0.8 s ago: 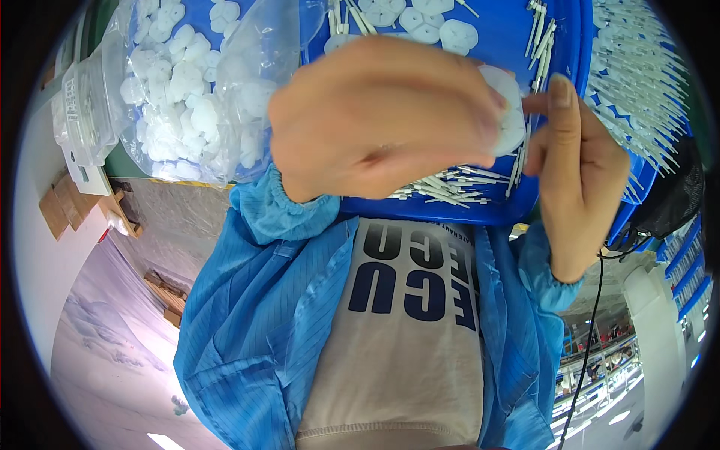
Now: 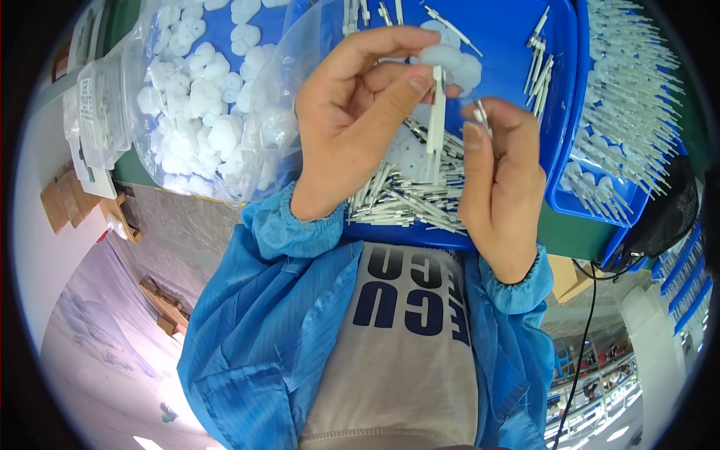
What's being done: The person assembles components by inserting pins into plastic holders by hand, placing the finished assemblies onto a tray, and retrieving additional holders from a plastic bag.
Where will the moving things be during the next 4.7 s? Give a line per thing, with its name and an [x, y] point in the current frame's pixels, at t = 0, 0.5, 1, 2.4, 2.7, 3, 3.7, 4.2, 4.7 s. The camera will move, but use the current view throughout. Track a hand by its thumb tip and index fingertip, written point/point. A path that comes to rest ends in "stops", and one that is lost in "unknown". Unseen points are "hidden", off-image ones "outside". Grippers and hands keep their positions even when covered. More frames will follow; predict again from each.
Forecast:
white plastic holder with pins: [446, 57] [460, 74] [462, 101] [474, 142] [479, 144] [479, 134] [478, 136] [507, 218] [629, 201]
left hand: [417, 76]/[425, 38] [431, 97]/[434, 54] [428, 106]/[451, 81] [458, 169]/[467, 133] [463, 172]/[478, 173] [465, 159]/[466, 131] [441, 169]/[464, 138] [491, 257]/[504, 167] [464, 193]/[475, 120]
right hand: [464, 130]/[481, 108] [466, 124]/[475, 117] [474, 132]/[479, 132] [478, 171]/[489, 142] [491, 142]/[488, 150] [512, 156]/[516, 151] [491, 167]/[499, 155] [493, 200]/[521, 178] [623, 210]/[632, 204]

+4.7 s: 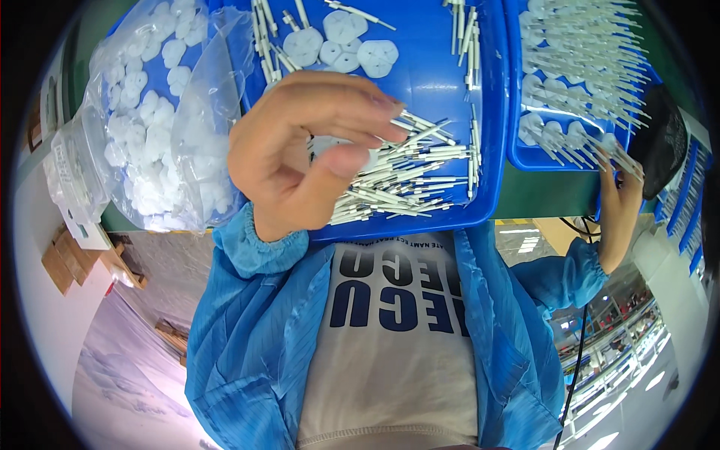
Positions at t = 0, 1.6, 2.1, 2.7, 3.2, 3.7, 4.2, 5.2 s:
white plastic holder with pins: [609, 144] [582, 133] stops
white plastic holder: hidden [351, 73] [383, 64] [388, 72] [384, 84] [360, 85] [361, 85] [360, 95]
white metal-tipped pin: hidden [448, 122] [421, 90] [419, 95] [418, 94] [392, 96] [393, 96] [394, 103]
left hand: [352, 175]/[373, 97] [356, 75]/[361, 52] [353, 82]/[349, 48] [372, 93]/[374, 60] [370, 109]/[356, 76] [367, 109]/[342, 66] [371, 108]/[347, 65] [359, 121]/[340, 81]
right hand: [603, 155]/[613, 147] [426, 133]/[418, 98] [404, 104]/[417, 96] [410, 109]/[413, 108] [411, 106]/[413, 100] [380, 119]/[380, 108] [384, 118]/[380, 105] [383, 126]/[380, 119]

